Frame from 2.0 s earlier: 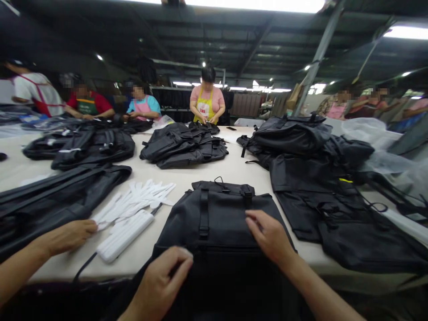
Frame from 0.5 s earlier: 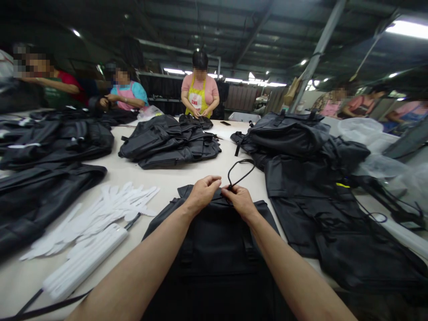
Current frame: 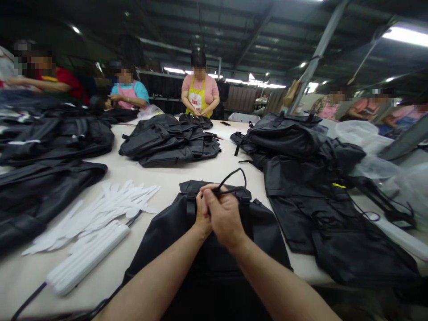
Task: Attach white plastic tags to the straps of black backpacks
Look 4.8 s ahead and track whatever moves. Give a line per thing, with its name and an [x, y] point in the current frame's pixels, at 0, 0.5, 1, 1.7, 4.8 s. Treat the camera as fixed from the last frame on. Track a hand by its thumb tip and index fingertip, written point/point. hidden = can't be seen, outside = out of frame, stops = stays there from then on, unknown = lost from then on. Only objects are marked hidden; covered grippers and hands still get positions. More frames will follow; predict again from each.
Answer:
black backpack with buckled flap: [211, 254] [210, 268] [210, 274] [203, 292] [206, 272]
right hand: [208, 188]/[205, 191] [245, 190]/[239, 189] [226, 319]/[212, 309] [205, 262]/[198, 288] [218, 224]/[204, 212]

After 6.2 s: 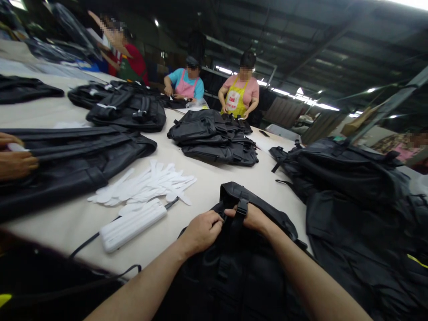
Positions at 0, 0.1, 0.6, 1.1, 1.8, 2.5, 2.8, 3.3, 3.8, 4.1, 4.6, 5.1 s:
black backpack with buckled flap: [237, 263] [238, 264] [237, 266] [238, 267] [239, 268] [238, 266] [238, 263] [238, 263] [241, 266] [245, 275] [246, 275] [245, 269]
left hand: [221, 223]/[225, 227] [222, 228]/[227, 232] [219, 215]/[222, 212] [220, 214]/[220, 205] [225, 212]/[225, 212] [219, 208]/[216, 204] [222, 204]/[219, 207] [223, 205]/[221, 213] [225, 211]/[224, 200] [221, 204]/[217, 194] [274, 232]/[270, 228] [285, 243]/[279, 243]
right hand: [227, 212]/[234, 218] [225, 214]/[232, 221] [231, 212]/[229, 217] [236, 219]/[230, 222] [231, 205]/[223, 204] [217, 195]/[216, 196] [217, 190]/[216, 191] [219, 192]/[217, 192] [220, 191]/[219, 192] [261, 226]/[254, 221] [295, 266]/[284, 254] [289, 241]/[279, 237]

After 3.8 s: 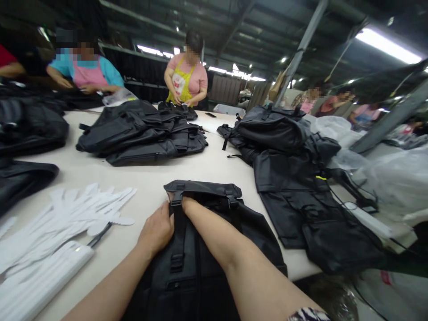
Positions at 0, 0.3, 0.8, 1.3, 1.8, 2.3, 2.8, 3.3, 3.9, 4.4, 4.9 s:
black backpack with buckled flap: [204, 257] [205, 265] [206, 265] [206, 258] [205, 258] [210, 259] [210, 258] [207, 256] [204, 259] [207, 274] [201, 304]
left hand: [174, 212]/[171, 200] [166, 207]/[162, 197] [224, 210]/[222, 206] [235, 214]/[232, 217] [235, 223]/[230, 227] [241, 207]/[238, 211] [238, 206]/[238, 212] [238, 201]/[237, 204] [232, 212]/[227, 206] [214, 231]/[207, 213] [151, 281]/[156, 281]
right hand: [163, 194]/[163, 194] [207, 212]/[202, 209] [245, 230]/[236, 224] [240, 210]/[232, 210] [245, 199]/[243, 202] [252, 197]/[249, 195] [248, 217]/[237, 210] [244, 206]/[238, 209] [240, 199]/[240, 200] [242, 201]/[240, 200] [219, 247]/[212, 242]

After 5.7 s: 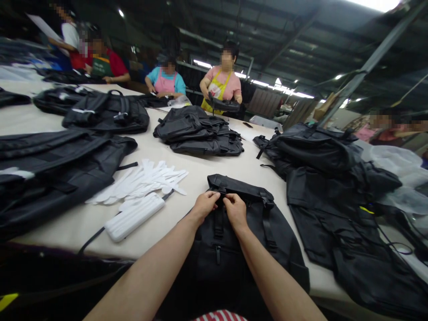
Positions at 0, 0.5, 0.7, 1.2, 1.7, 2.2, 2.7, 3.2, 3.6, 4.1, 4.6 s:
left hand: [220, 194]/[222, 195] [218, 196]/[221, 194] [218, 183]/[220, 191] [222, 190]/[219, 192] [220, 189]/[217, 192] [219, 189]/[216, 192] [221, 192]/[219, 193] [223, 191]/[220, 195] [227, 198]/[222, 202] [226, 201]/[221, 207] [227, 214]/[220, 218]
right hand: [225, 197]/[224, 196] [223, 203]/[222, 203] [224, 204]/[223, 202] [220, 206]/[220, 205] [223, 203]/[223, 201] [223, 204]/[222, 201] [227, 200]/[224, 198] [224, 198]/[219, 196] [235, 197]/[229, 196] [230, 205]/[223, 203] [240, 206]/[234, 204]

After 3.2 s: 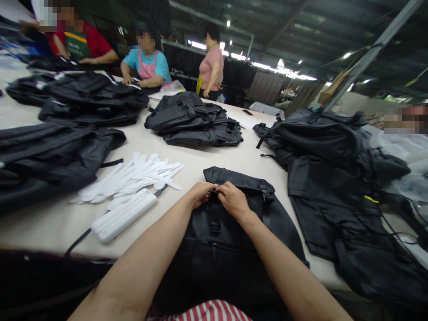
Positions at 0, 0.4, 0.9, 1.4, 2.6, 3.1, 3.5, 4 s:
black backpack with buckled flap: [233, 244] [233, 241] [233, 240] [232, 245] [232, 258] [238, 264] [240, 263] [236, 246]
left hand: [220, 186]/[216, 190] [224, 193]/[218, 198] [223, 197]/[217, 203] [224, 211]/[216, 215] [220, 218]/[215, 223] [222, 220]/[216, 223] [225, 211]/[220, 212] [279, 220]/[277, 218]
right hand: [221, 193]/[215, 191] [232, 193]/[226, 191] [226, 200]/[220, 198] [237, 202]/[230, 201] [208, 265]/[207, 258] outside [313, 238]/[303, 232] [286, 211]/[278, 208]

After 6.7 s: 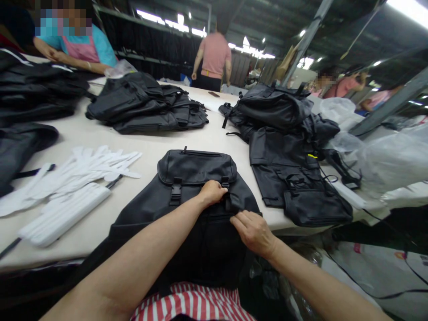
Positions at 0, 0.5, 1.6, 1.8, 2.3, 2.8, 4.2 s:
left hand: [227, 189]/[224, 195] [225, 189]/[223, 195] [225, 190]/[224, 195] [226, 190]/[224, 196] [220, 186]/[220, 192] [187, 207]/[199, 198] [194, 180]/[200, 171]
right hand: [235, 217]/[231, 217] [231, 208]/[228, 206] [253, 283]/[255, 284] [262, 316]/[265, 320] [253, 289]/[253, 284] [206, 230]/[204, 225] [206, 182]/[203, 181]

